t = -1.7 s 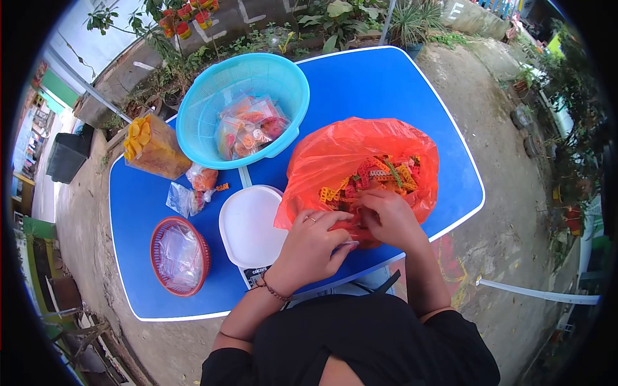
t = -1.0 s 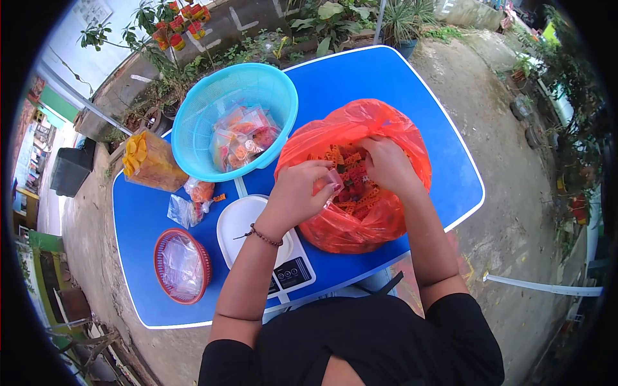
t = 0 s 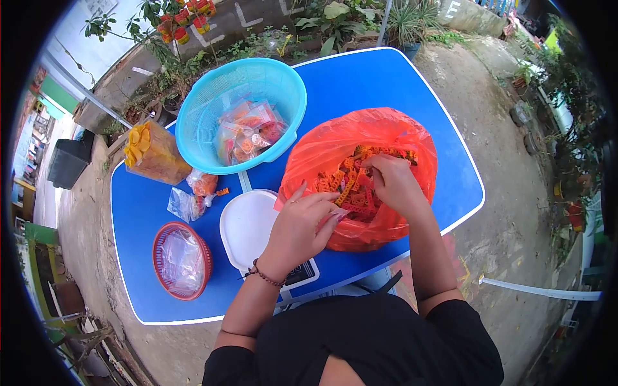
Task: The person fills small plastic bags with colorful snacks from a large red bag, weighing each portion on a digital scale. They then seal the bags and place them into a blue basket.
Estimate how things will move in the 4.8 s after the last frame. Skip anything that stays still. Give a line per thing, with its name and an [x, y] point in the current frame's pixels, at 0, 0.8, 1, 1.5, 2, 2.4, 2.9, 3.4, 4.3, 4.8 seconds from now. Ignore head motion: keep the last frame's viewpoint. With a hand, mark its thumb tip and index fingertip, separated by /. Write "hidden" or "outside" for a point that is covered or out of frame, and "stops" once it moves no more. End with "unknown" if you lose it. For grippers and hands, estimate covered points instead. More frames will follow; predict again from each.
small clear zip bag: [338, 212] [343, 211] [343, 210] [332, 214] [231, 244] [212, 263] [214, 263] [244, 254] [331, 201] [263, 223]
round orange snack piece: hidden hidden hidden [357, 164] [272, 232] [245, 238] stops
ridged orange snack piece: hidden hidden hidden hidden [275, 223] [259, 227] stops
left hand: [335, 220]/[341, 212] [342, 218]/[347, 211] [342, 218]/[347, 211] [338, 217]/[340, 209] [237, 237]/[241, 231] [215, 256]/[220, 249] [217, 259]/[222, 253] [246, 256]/[248, 243] [328, 188]/[337, 180] [259, 220]/[267, 209]
right hand: [376, 170]/[367, 166] [352, 181]/[346, 159] [353, 181]/[347, 166] [365, 165]/[354, 157] [274, 231]/[270, 226] [259, 226]/[252, 222] [267, 227]/[260, 219] [308, 218]/[299, 210] [363, 174]/[352, 167] [308, 228]/[298, 219]

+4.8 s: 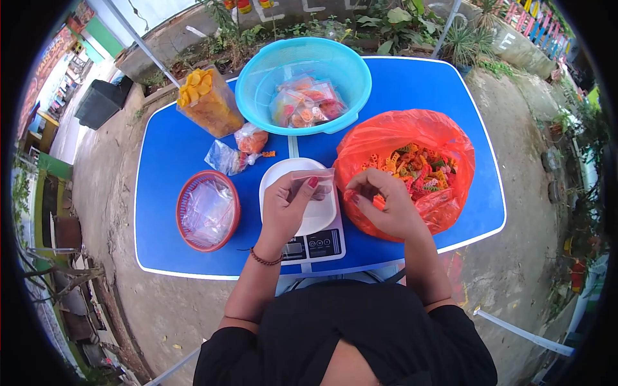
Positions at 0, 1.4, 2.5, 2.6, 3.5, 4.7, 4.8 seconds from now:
small clear zip bag: [315, 185] [357, 196] [262, 217] [267, 224] [267, 215] [255, 215] [262, 215]
round orange snack piece: [284, 201] [284, 201] [277, 193] [273, 200] [275, 231] [261, 229] [266, 231]
red lattice snack piece: [316, 194] [316, 194] [316, 194] [316, 194] [316, 194] [316, 194] [290, 199]
left hand: [313, 181]/[321, 174] [353, 186]/[364, 184] [263, 214]/[265, 208] [272, 216]/[270, 209] [258, 205]/[269, 196] [252, 206]/[254, 199] [262, 210]/[263, 202]
right hand: [356, 200]/[349, 190] [384, 186]/[376, 171] [279, 201]/[273, 194] [275, 204]/[273, 196] [308, 204]/[300, 197] [286, 219]/[278, 213] [285, 207]/[277, 198]

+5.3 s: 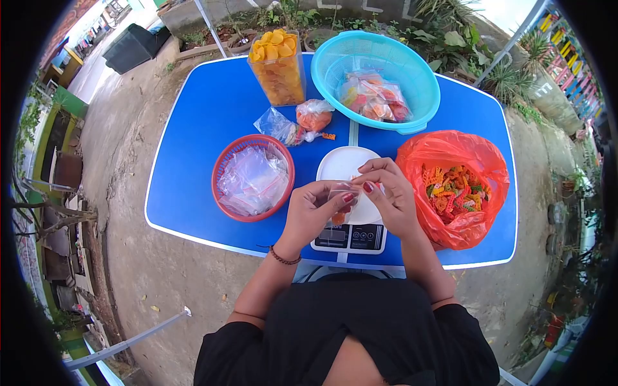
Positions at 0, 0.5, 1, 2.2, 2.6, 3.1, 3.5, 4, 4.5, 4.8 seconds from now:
small clear zip bag: [342, 201] [334, 192] [334, 195] [342, 202] [341, 204] [345, 207] [344, 204] [355, 197] [351, 201] [353, 205]
ridged orange snack piece: [355, 189] [354, 193] [356, 194] [338, 214] [338, 215] [336, 217] [335, 218] hidden hidden hidden
red lattice snack piece: [348, 199] [337, 201] [336, 203] [343, 214] [341, 216] [343, 221] [340, 217] hidden hidden hidden
left hand: [346, 196]/[349, 187] [321, 179]/[332, 172] [330, 184]/[335, 178] [340, 183]/[352, 181] [347, 194]/[349, 189] [349, 200]/[352, 191] [338, 191]/[347, 185] [342, 197]/[343, 190] [350, 199]/[348, 194] [346, 206]/[344, 202]
right hand: [361, 190]/[357, 183] [362, 194]/[358, 186] [357, 199]/[360, 187] [378, 188]/[371, 177] [373, 188]/[371, 175] [357, 201]/[355, 197] [361, 199]/[363, 195] [371, 197]/[373, 195] [362, 202]/[364, 199] [364, 203]/[368, 204]

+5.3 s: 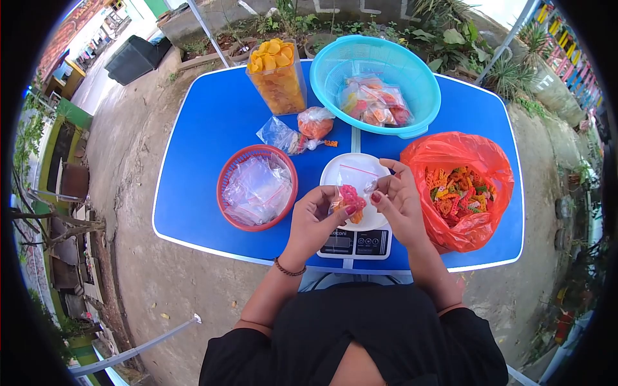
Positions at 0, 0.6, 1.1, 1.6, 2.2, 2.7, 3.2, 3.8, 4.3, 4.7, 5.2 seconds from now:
small clear zip bag: [354, 193] [384, 124] [383, 103] stops
small clear zip bag: hidden hidden hidden [257, 196] [258, 196] [358, 187] [426, 208] [444, 180] [446, 169] [443, 180] [441, 179]
round orange snack piece: [355, 216] [384, 138] hidden hidden hidden hidden hidden hidden hidden hidden hidden
red lattice snack piece: [351, 198] [383, 126] hidden hidden hidden hidden hidden hidden hidden hidden hidden
left hand: [350, 212]/[345, 193] [377, 153]/[376, 137] [365, 156]/[367, 129] [252, 208]/[248, 191] [248, 191]/[257, 186] [357, 179]/[367, 175] [432, 197]/[436, 194] [450, 169]/[457, 170] [452, 159]/[458, 160] [449, 169]/[454, 170] [445, 168]/[452, 167]
right hand: [372, 193]/[381, 164] [393, 146]/[395, 135] [376, 147]/[371, 129] [278, 196]/[272, 194] [275, 192]/[270, 188] [377, 207]/[382, 196] [454, 210]/[455, 199] [475, 180]/[470, 159] [453, 167]/[453, 151] [462, 201]/[453, 190] [448, 169]/[443, 164]

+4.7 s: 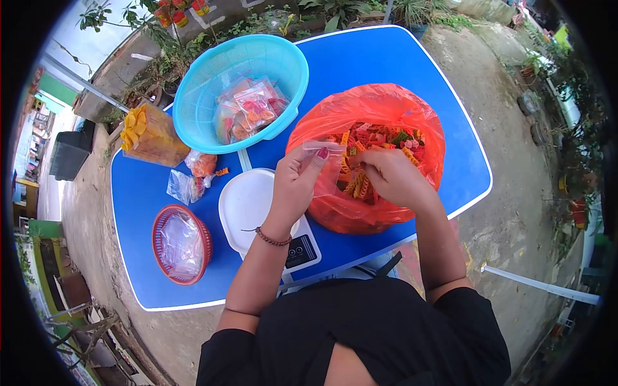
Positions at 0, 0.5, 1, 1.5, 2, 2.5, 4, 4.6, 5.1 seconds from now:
small clear zip bag: [324, 167] [322, 166] [321, 169] [316, 179] [300, 192] [222, 221] [231, 220] [205, 232] [321, 182]
red lattice snack piece: hidden hidden hidden hidden [364, 166] [276, 213] [263, 214] [245, 232] [245, 232]
red lattice snack piece: hidden hidden hidden hidden [367, 149] [292, 193] hidden [237, 205] [237, 206]
left hand: [325, 152]/[336, 147] [321, 152]/[333, 144] [320, 156]/[332, 149] [313, 162]/[327, 156] [296, 175]/[311, 168] [216, 213]/[230, 202] [227, 219]/[239, 208] [199, 226]/[209, 213] [322, 169]/[336, 163]
right hand: [372, 172]/[356, 163] [353, 137]/[347, 132] [341, 149]/[338, 139] [350, 143]/[346, 131] [371, 152]/[356, 139] [267, 215]/[271, 209] [268, 215]/[269, 211] [248, 201]/[245, 192] [393, 155]/[391, 147]

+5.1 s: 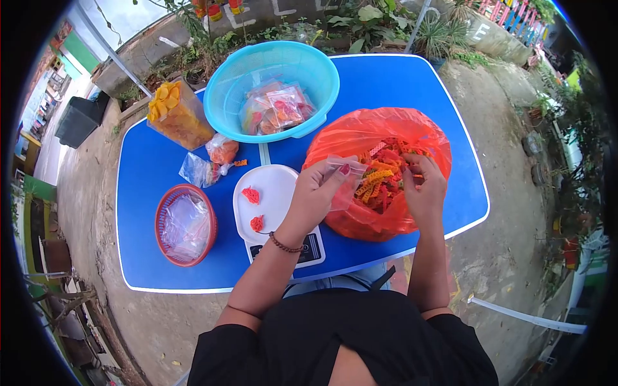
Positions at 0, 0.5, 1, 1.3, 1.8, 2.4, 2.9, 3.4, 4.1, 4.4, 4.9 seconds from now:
small clear zip bag: [343, 181] [338, 156] [344, 155] [342, 163] [287, 182] [220, 221] [277, 202] [345, 160] [348, 132] [353, 141] [351, 157]
left hand: [346, 169]/[358, 166] [336, 144]/[346, 143] [341, 143]/[353, 143] [341, 149]/[353, 149] [280, 175]/[297, 174] [213, 211]/[225, 208] [263, 197]/[280, 195] [347, 160]/[357, 160] [346, 131]/[357, 132] [351, 138]/[361, 139] [350, 152]/[361, 152]
right hand: [406, 169]/[405, 161] [377, 168]/[368, 166] [374, 156]/[367, 148] [383, 162]/[381, 160] [349, 177]/[340, 169] [255, 224]/[246, 206] [304, 212]/[299, 197] [401, 162]/[395, 154] [366, 141]/[359, 133] [362, 139]/[358, 131] [383, 157]/[368, 156]

